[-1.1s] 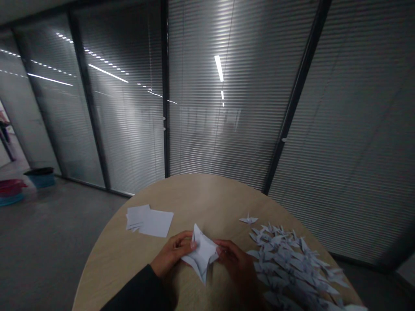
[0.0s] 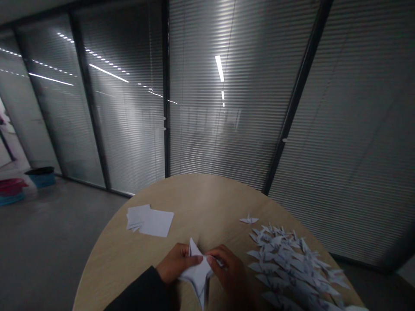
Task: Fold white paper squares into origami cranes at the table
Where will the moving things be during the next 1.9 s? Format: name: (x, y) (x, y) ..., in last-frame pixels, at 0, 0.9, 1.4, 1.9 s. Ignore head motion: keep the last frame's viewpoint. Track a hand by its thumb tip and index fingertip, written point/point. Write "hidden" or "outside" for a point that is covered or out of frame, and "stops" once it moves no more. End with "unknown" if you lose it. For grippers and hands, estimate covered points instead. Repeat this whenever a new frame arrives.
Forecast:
partly folded white origami paper: (199, 270) (196, 264) (199, 256) (201, 254)
left hand: (206, 259)/(198, 271) (202, 261)/(201, 259) (200, 265)/(202, 246) (197, 242)/(201, 246)
right hand: (210, 257)/(205, 261) (207, 267)/(200, 256) (209, 261)/(204, 250) (212, 255)/(208, 247)

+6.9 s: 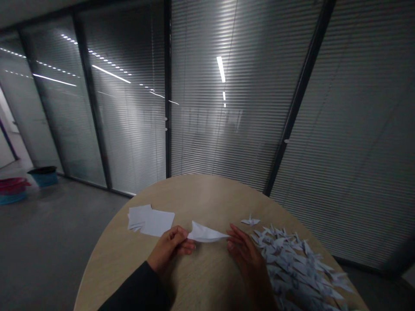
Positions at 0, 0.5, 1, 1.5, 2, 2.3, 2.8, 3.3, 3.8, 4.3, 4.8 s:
partly folded white origami paper: (206, 234) (206, 242) (206, 265) (210, 273) (213, 266) (213, 262) (212, 260) (207, 257) (214, 255) (214, 273) (214, 278)
left hand: (193, 232)/(187, 238) (194, 237)/(188, 245) (199, 242)/(205, 237) (208, 248)/(208, 248) (211, 248)/(207, 251) (209, 245)/(207, 250) (209, 247)/(208, 252) (204, 241)/(206, 247) (204, 242)/(200, 248) (210, 255)/(206, 250) (210, 254)/(207, 254)

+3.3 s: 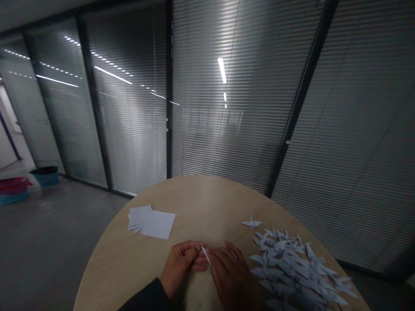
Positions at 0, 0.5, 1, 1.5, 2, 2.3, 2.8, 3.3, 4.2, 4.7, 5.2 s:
partly folded white origami paper: (209, 260) (215, 258) (216, 277) (215, 282) (215, 284) (215, 285) (194, 279) (186, 266) (215, 241) (211, 246) (208, 248)
left hand: (205, 244)/(208, 249) (205, 245)/(201, 250) (211, 258)/(207, 253) (212, 256)/(209, 257) (210, 251)/(207, 259) (210, 249)/(207, 262) (200, 239)/(198, 249) (190, 234)/(189, 236) (195, 239)/(198, 222) (194, 241)/(196, 237) (188, 237)/(192, 238)
right hand: (218, 264)/(203, 254) (212, 260)/(201, 252) (218, 258)/(209, 259) (216, 257)/(209, 261) (215, 257)/(208, 262) (214, 259)/(208, 265) (215, 259)/(205, 260) (206, 273)/(199, 258) (234, 247)/(229, 241) (231, 252)/(224, 247) (230, 249)/(226, 249)

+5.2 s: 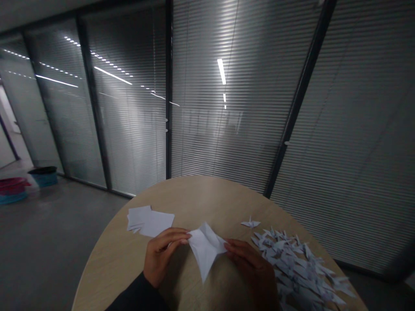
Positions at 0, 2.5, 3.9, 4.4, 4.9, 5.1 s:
partly folded white origami paper: (206, 247) (213, 247) (218, 261) (216, 262) (214, 264) (214, 265)
left hand: (187, 236)/(190, 238) (195, 242)/(189, 223) (196, 243)/(197, 228) (203, 257)/(203, 261) (208, 265)/(210, 265) (208, 265)/(211, 270)
right hand: (229, 248)/(224, 248) (227, 244)/(225, 241) (219, 257)/(215, 261) (215, 258)/(212, 264) (213, 261)/(209, 269) (213, 262)/(208, 270)

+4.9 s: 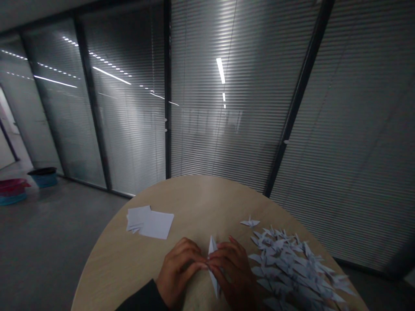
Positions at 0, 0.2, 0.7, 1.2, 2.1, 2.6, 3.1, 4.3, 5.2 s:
partly folded white origami paper: (213, 263) (213, 264) (214, 267) (213, 267) (209, 263) (188, 282) (198, 259) (214, 258) (216, 272)
left hand: (207, 265)/(209, 265) (206, 265)/(209, 270) (211, 268)/(211, 262) (205, 261)/(213, 253) (199, 242)/(198, 249) (211, 264)/(208, 265) (189, 229)/(197, 228) (206, 255)/(209, 250) (203, 254)/(208, 254)
right hand: (212, 261)/(207, 269) (212, 262)/(207, 270) (212, 260)/(210, 271) (211, 261)/(209, 270) (224, 253)/(215, 244) (212, 265)/(200, 253) (218, 255)/(212, 253) (209, 263)/(210, 248) (213, 259)/(213, 264)

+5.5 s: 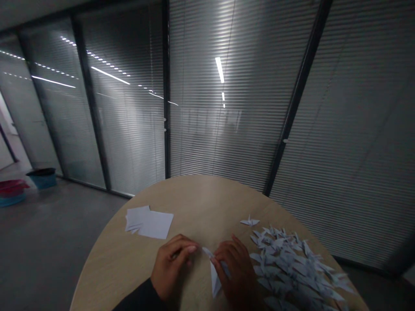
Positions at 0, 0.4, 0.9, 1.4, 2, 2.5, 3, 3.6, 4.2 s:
partly folded white origami paper: (216, 271) (211, 272) (212, 273) (212, 276) (213, 278) (212, 283) (212, 283) (212, 286) (212, 289)
left hand: (194, 244)/(198, 251) (202, 256)/(203, 253) (200, 253)/(201, 255) (198, 254)/(203, 262) (205, 264)/(207, 264) (198, 257)/(207, 263) (206, 263)/(206, 266) (203, 257)/(211, 258) (205, 257)/(208, 266)
right hand: (217, 254)/(214, 262) (211, 261)/(209, 266) (211, 261)/(209, 265) (213, 263)/(205, 268) (213, 266)/(205, 269) (209, 262)/(206, 269) (211, 264)/(205, 268) (212, 261)/(205, 270) (208, 265)/(204, 282)

